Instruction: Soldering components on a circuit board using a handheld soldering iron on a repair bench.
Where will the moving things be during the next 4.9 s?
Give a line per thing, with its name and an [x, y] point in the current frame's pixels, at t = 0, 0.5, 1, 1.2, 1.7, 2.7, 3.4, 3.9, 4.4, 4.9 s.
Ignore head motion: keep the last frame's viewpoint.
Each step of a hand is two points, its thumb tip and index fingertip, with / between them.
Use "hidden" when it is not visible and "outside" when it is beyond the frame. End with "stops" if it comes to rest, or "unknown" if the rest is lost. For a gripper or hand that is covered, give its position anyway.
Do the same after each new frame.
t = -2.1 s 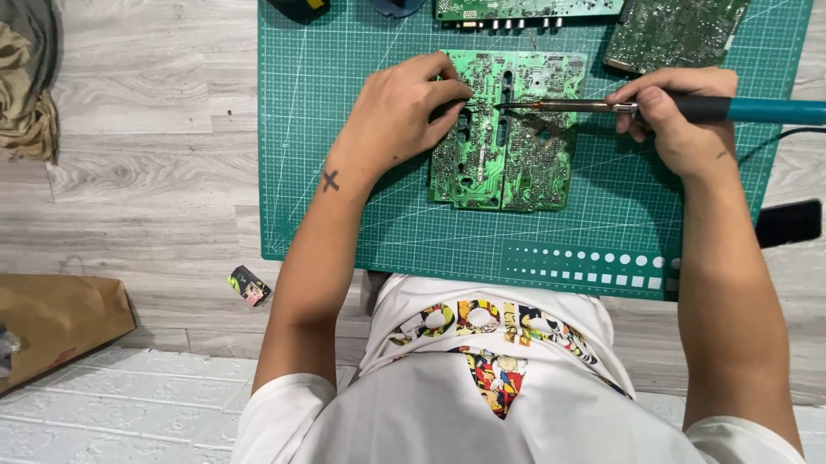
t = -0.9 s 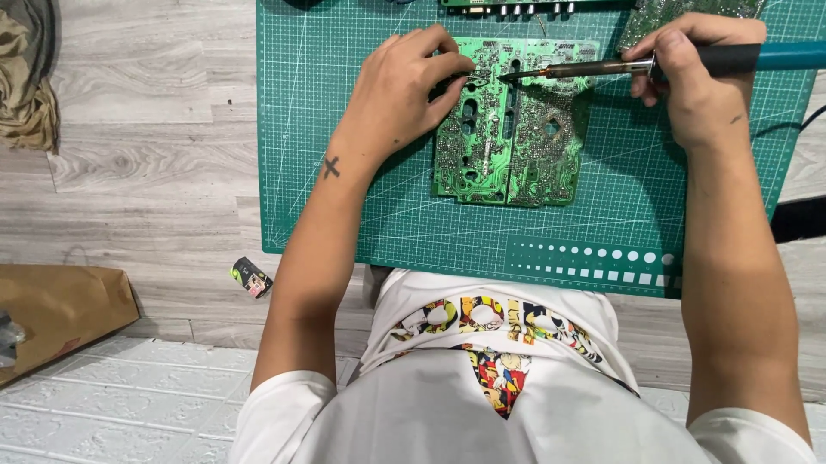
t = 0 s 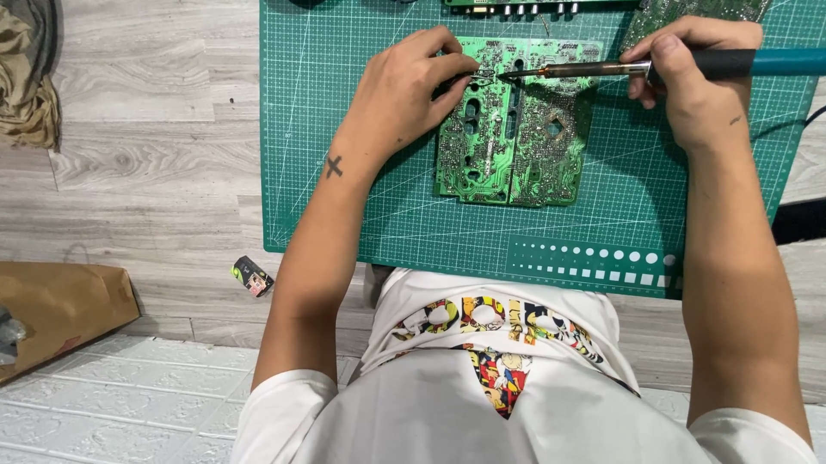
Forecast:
short piece of solder wire: [480, 75] [477, 75] [476, 73] [473, 71] [475, 72] [468, 68] [454, 65] [453, 73] [461, 83] hidden
left hand: [467, 75]/[472, 67] [464, 72]/[466, 65] [464, 69]/[463, 62] [462, 69]/[465, 62] [462, 71]/[465, 64] [454, 68]/[459, 60] [447, 64]/[448, 53] [449, 73]/[451, 66] [453, 83]/[452, 74] [453, 111]/[446, 106]

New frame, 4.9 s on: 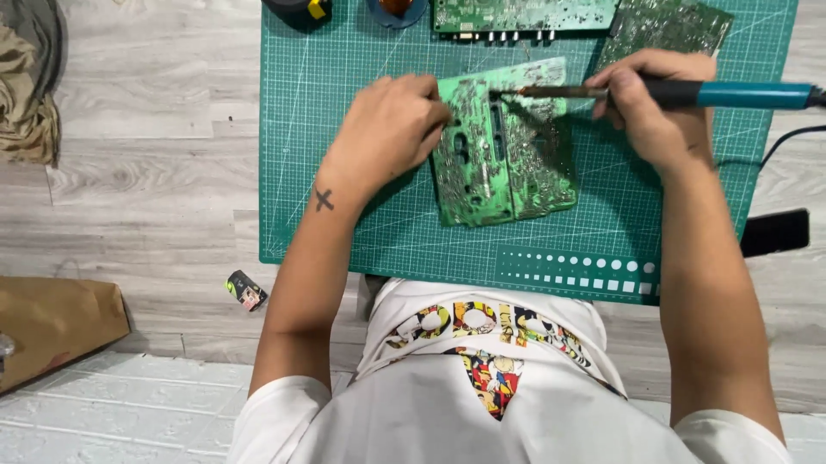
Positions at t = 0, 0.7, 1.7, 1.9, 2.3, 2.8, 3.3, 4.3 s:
teal-handled soldering iron: [645, 93] [605, 194] [653, 157] [655, 153] [658, 153] [686, 141] [683, 140] [656, 112]
light green slotted circuit board: [502, 142] [527, 191] [489, 130] stops
left hand: [442, 128]/[435, 124] [482, 216]/[480, 216] [418, 133]/[413, 133] [414, 132]/[414, 124] [419, 125]/[422, 131] [446, 127]/[426, 126] [445, 108]/[424, 127] [424, 102]/[423, 126]
right hand: [610, 66]/[592, 83] [562, 188]/[550, 190] [626, 147]/[600, 150] [630, 139]/[604, 146] [629, 134]/[614, 132] [667, 109]/[643, 130] [666, 110]/[639, 129] [617, 87]/[603, 107]

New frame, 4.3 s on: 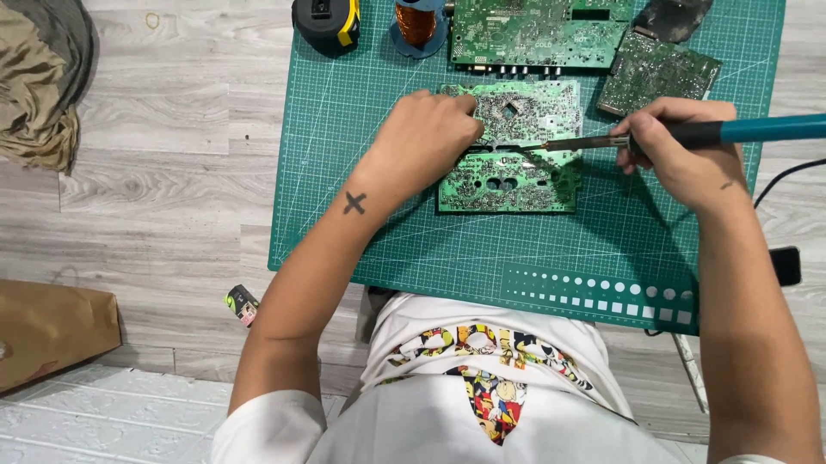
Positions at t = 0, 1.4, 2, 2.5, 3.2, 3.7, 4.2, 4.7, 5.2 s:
teal-handled soldering iron: [661, 137] [691, 137] [690, 137] [686, 139] [688, 132] [687, 136] stops
light green slotted circuit board: [508, 147] [498, 161] [494, 169] stops
short piece of solder wire: hidden [481, 124] [495, 118] [489, 137] [506, 138] stops
left hand: [449, 122]/[448, 143] [477, 127]/[472, 117] [490, 115]/[488, 107] [480, 131]/[482, 128] [497, 140]/[504, 128] [498, 142]/[501, 130] stops
right hand: [626, 115]/[613, 132] [664, 112]/[640, 129] [663, 110]/[640, 128] [661, 113]/[637, 130] [663, 103]/[635, 126] [662, 108]/[636, 128] [660, 114]/[635, 135] stops

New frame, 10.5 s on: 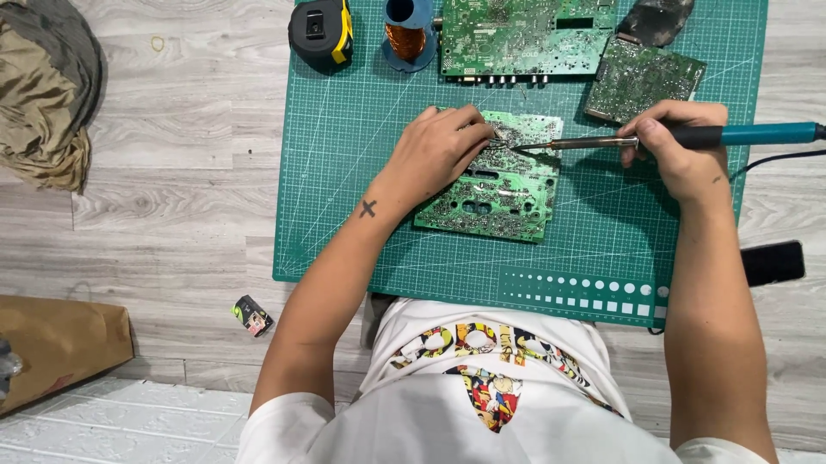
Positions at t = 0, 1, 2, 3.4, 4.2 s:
left hand: [488, 143]/[490, 134] [488, 140]/[490, 133] [480, 139]/[480, 135] [478, 145]/[480, 139] [471, 141]/[471, 133]
right hand: [634, 118]/[621, 131] [636, 118]/[621, 130] [640, 117]/[624, 128] [630, 117]/[617, 129] [617, 123]/[606, 132]

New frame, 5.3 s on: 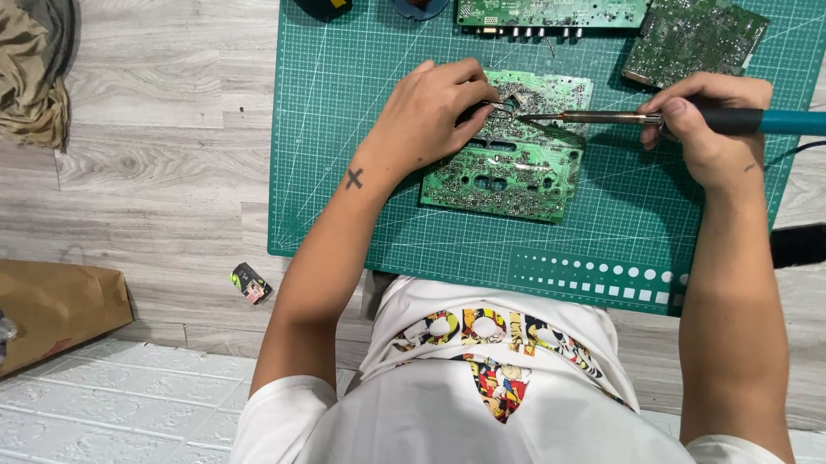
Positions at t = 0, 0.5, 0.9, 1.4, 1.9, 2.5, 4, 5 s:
teal-handled soldering iron: [696, 119] [699, 119] [747, 111] [744, 119] [739, 132] [690, 168] [758, 119] [732, 120]
light green slotted circuit board: [507, 144] [507, 144] [507, 144] [508, 140] [513, 142] [499, 160] [505, 139] [507, 139]
short piece of solder wire: [501, 107] [499, 106] [477, 123] hidden hidden hidden [460, 117] [519, 128]
left hand: [491, 107]/[491, 100] [490, 107]/[490, 100] [474, 121]/[474, 121] [466, 157]/[461, 157] [456, 152]/[445, 165] [433, 131]/[426, 146] [446, 113]/[434, 120] [509, 127]/[507, 120]
right hand: [658, 98]/[643, 104] [662, 98]/[647, 104] [720, 78]/[695, 93] [709, 87]/[690, 100] [700, 101]/[680, 118] [645, 146]/[632, 170] [738, 88]/[703, 108] [705, 89]/[675, 110]

